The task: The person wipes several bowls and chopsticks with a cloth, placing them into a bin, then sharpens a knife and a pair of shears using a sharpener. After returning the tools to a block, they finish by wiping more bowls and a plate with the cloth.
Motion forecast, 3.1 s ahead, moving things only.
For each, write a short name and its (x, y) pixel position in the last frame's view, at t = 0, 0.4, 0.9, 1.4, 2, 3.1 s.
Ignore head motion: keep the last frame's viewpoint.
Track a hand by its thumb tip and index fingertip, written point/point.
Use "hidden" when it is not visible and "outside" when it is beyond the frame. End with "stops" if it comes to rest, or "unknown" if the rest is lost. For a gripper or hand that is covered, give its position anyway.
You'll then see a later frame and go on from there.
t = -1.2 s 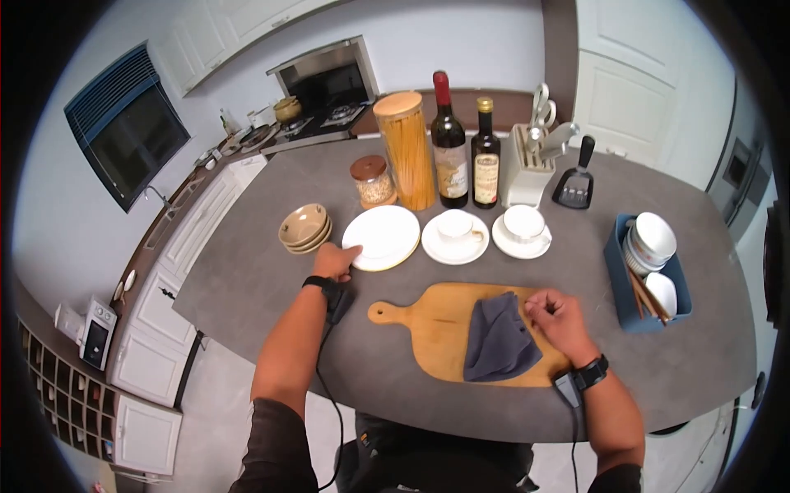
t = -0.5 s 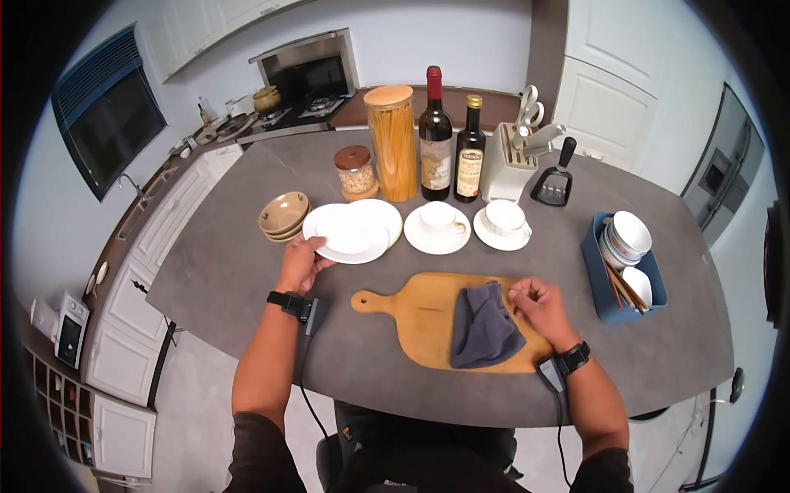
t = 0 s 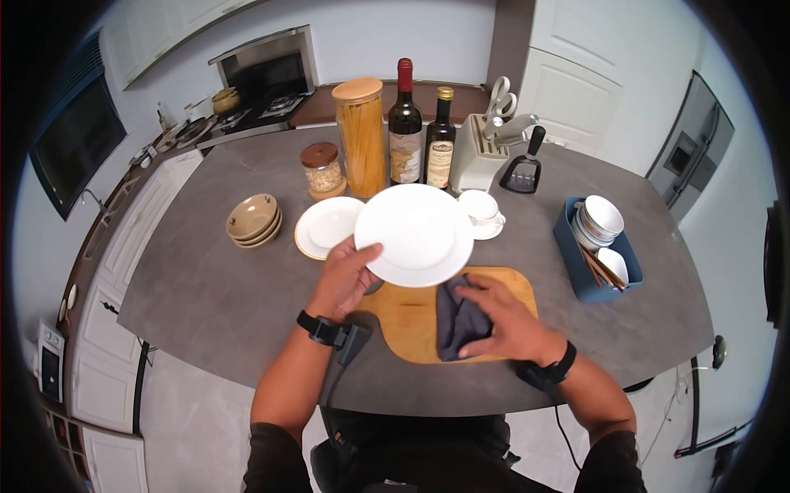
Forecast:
small white plate: (413, 235) (429, 260) (440, 287) stops
dark gray cloth: (462, 318) (473, 329) (476, 275) (426, 263) (465, 316) (406, 278)
left hand: (377, 245)/(384, 233) (402, 269)/(410, 255) (422, 294)/(430, 270) (415, 293)/(427, 272) (408, 294)/(425, 270) (413, 299)/(429, 281)
right hand: (465, 350)/(462, 293) (482, 351)/(477, 330) (479, 288)/(479, 265) (427, 272)/(418, 249) (480, 332)/(462, 313) (419, 292)/(399, 266)

